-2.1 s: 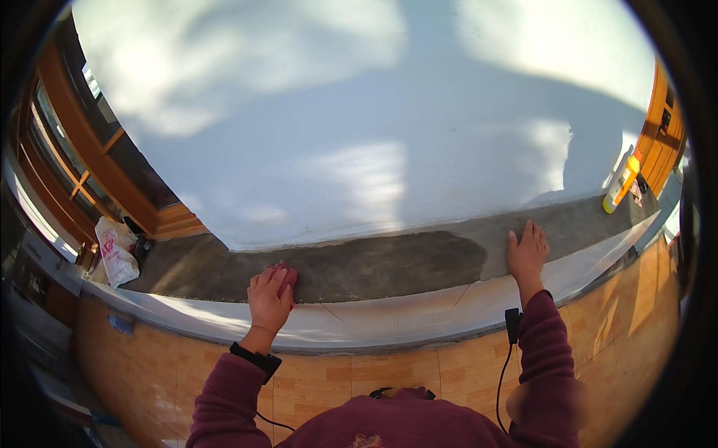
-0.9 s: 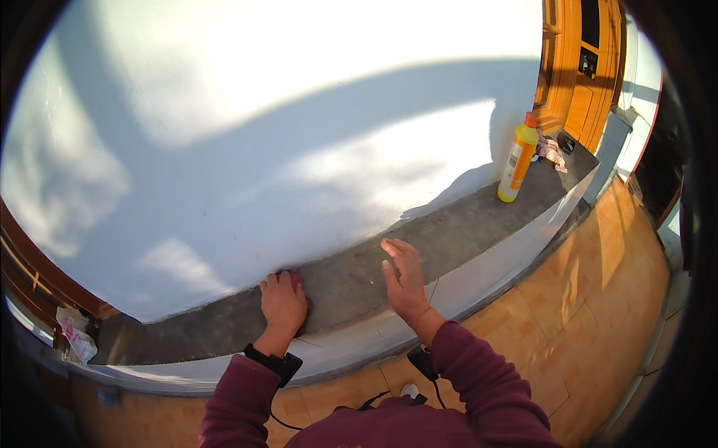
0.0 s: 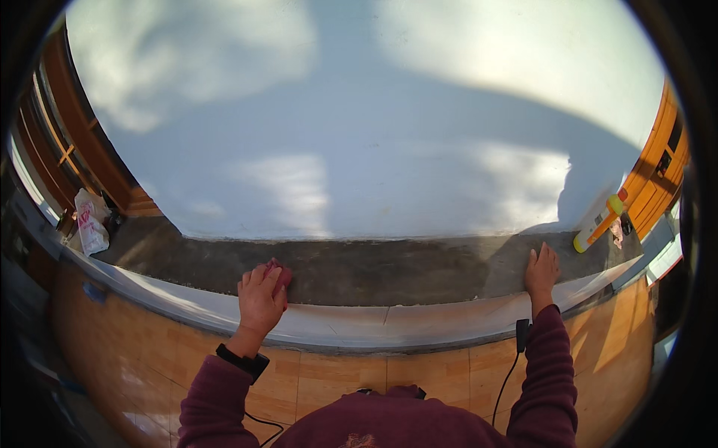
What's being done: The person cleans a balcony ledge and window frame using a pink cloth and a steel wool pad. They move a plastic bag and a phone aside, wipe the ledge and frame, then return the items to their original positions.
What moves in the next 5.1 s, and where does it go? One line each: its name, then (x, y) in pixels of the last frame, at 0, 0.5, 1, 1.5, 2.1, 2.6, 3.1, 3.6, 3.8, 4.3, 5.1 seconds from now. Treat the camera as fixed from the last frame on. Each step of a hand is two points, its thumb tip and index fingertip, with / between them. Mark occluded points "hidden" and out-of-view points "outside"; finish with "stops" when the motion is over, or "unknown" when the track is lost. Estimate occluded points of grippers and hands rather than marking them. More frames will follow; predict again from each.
bright pink cloth: (278, 276) (225, 257) (414, 246) (534, 246) (369, 281) (491, 251) (394, 263) (402, 264) (403, 262) stops
left hand: (280, 288)/(277, 269) (230, 264)/(222, 250) (419, 255)/(409, 239) (538, 264)/(536, 250) (373, 291)/(367, 277) (492, 265)/(489, 256) (399, 270)/(393, 260) (407, 271)/(398, 256) (409, 271)/(398, 256) stops
right hand: (532, 253)/(544, 244) (528, 252)/(541, 243) (525, 259)/(529, 244) (550, 255)/(555, 240) (556, 255)/(558, 239) (552, 254)/(555, 239) (546, 259)/(550, 246) (489, 262)/(496, 255) (489, 259)/(497, 254) stops

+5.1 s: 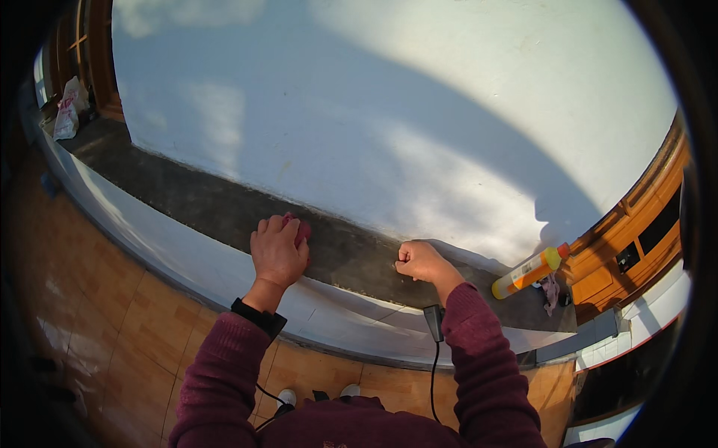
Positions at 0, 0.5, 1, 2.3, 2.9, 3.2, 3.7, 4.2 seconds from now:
bright pink cloth: (300, 230) (299, 229) (296, 229) (483, 291) (296, 240) (243, 218) (242, 217) (249, 233)
yellow bottle with orange cap: (530, 272) (530, 272) (530, 272) (550, 269) (500, 252) (442, 232) (423, 223) (420, 226)
left hand: (302, 241)/(297, 224) (303, 241)/(297, 224) (298, 239)/(291, 219) (494, 309)/(499, 295) (296, 250)/(296, 236) (243, 225)/(241, 213) (240, 227)/(238, 212) (251, 242)/(246, 227)
right hand: (395, 266)/(404, 264) (401, 254)/(402, 260) (378, 348)/(388, 347) (530, 277)/(544, 259) (473, 265)/(490, 235) (416, 245)/(434, 217) (393, 237)/(414, 213) (490, 308)/(496, 297)

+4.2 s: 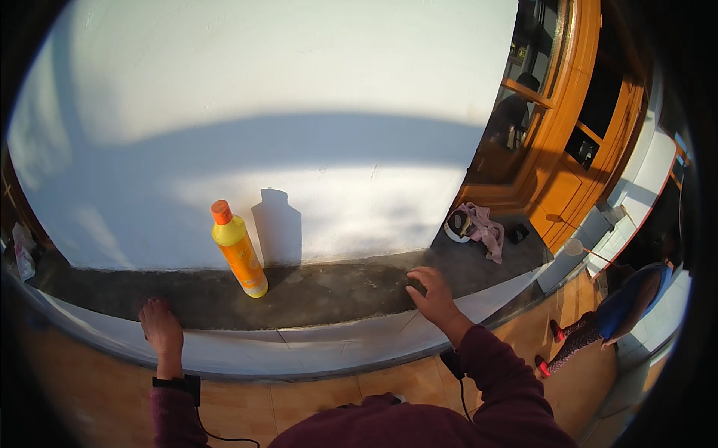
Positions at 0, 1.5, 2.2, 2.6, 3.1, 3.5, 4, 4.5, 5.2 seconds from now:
bright pink cloth: (160, 306) (387, 269) (306, 286) (307, 283) (305, 283) (306, 283) stops
pale pink towel: (485, 230) (485, 230) (485, 230) (493, 224) (491, 228) (488, 227) (493, 229) (476, 264) (414, 268)
small white bowl with a brush: (458, 226) (458, 226) (458, 226) (458, 226) (450, 227) (452, 229) (472, 210) (428, 274) (350, 275)
left hand: (164, 313)/(156, 302) (404, 276)/(402, 266) (301, 276)/(296, 262) (316, 292)/(307, 277) (314, 292)/(304, 277) unknown
right hand: (408, 290)/(411, 275) (456, 282)/(456, 261) (461, 280)/(464, 260) (459, 244)/(479, 212) (445, 247)/(451, 212) (447, 246)/(452, 214) (463, 229)/(473, 198) (424, 295)/(427, 254) (351, 297)/(355, 254)

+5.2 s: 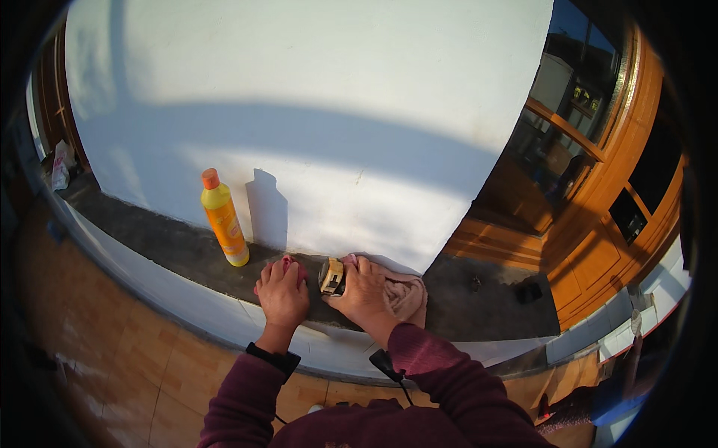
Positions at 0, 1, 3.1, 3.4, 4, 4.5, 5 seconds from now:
pale pink towel: (402, 293) (378, 280) (341, 275) stops
bunch of metal keys: (473, 281) (473, 281) (395, 277) (383, 272) (351, 259) stops
right hand: (327, 299)/(345, 259) (396, 272)/(398, 253) (393, 271)/(388, 270) (344, 262)/(339, 241) (355, 276)/(356, 241) (361, 276)/(356, 252) (350, 264)/(349, 253)

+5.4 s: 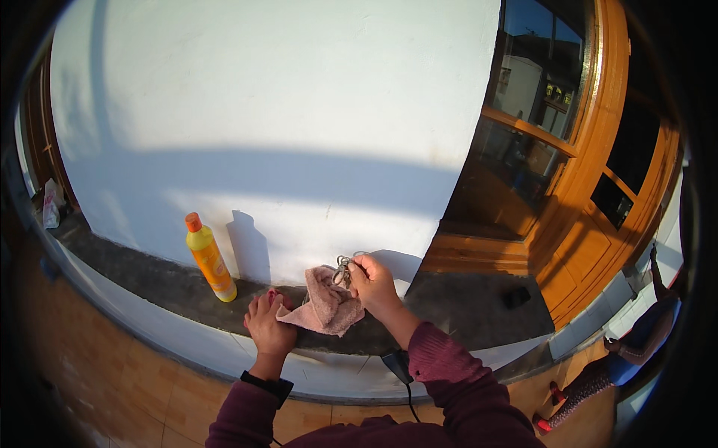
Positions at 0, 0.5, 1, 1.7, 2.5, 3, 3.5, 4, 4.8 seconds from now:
bright pink cloth: (276, 298) (277, 298) (276, 298) (274, 298) (274, 298) (274, 296) (271, 301) (259, 345) (407, 286)
bunch of metal keys: (344, 270) (340, 285) (332, 292) (604, 299) hidden hidden hidden hidden hidden
left hand: (287, 310)/(282, 298) (287, 310)/(283, 299) (287, 311)/(283, 299) (285, 311)/(281, 298) (284, 310)/(276, 297) (283, 309)/(276, 297) (281, 315)/(279, 302) (250, 337)/(241, 321) (414, 296)/(408, 274)
right hand: (346, 267)/(344, 270) (349, 283)/(346, 274) (336, 292)/(336, 283) (602, 302)/(599, 306) (594, 354)/(601, 354) (601, 339)/(604, 338) (542, 312)/(545, 303) (514, 318)/(520, 292) (508, 327)/(518, 303)

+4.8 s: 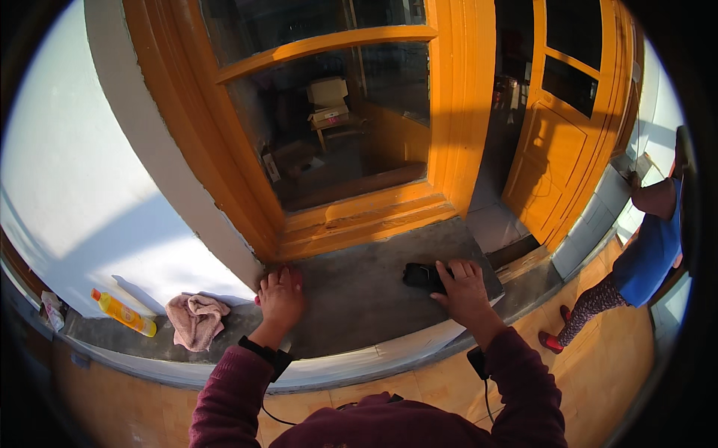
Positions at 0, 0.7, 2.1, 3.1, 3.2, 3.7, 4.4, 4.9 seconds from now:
bright pink cloth: (286, 280) (334, 239) (428, 210) (319, 245) (366, 242) (425, 19) (422, 122) (422, 161)
left hand: (297, 288)/(284, 266) (341, 251)/(346, 231) (427, 228)/(437, 206) (332, 256)/(332, 235) (364, 250)/(369, 228) (434, 34)/(439, 9) (435, 142)/(440, 122) (424, 175)/(435, 159)
right hand: (433, 296)/(437, 264) (431, 295)/(437, 265) (425, 307)/(432, 274) (448, 290)/(453, 261) (448, 289)/(453, 260) (452, 288)/(461, 258) stops

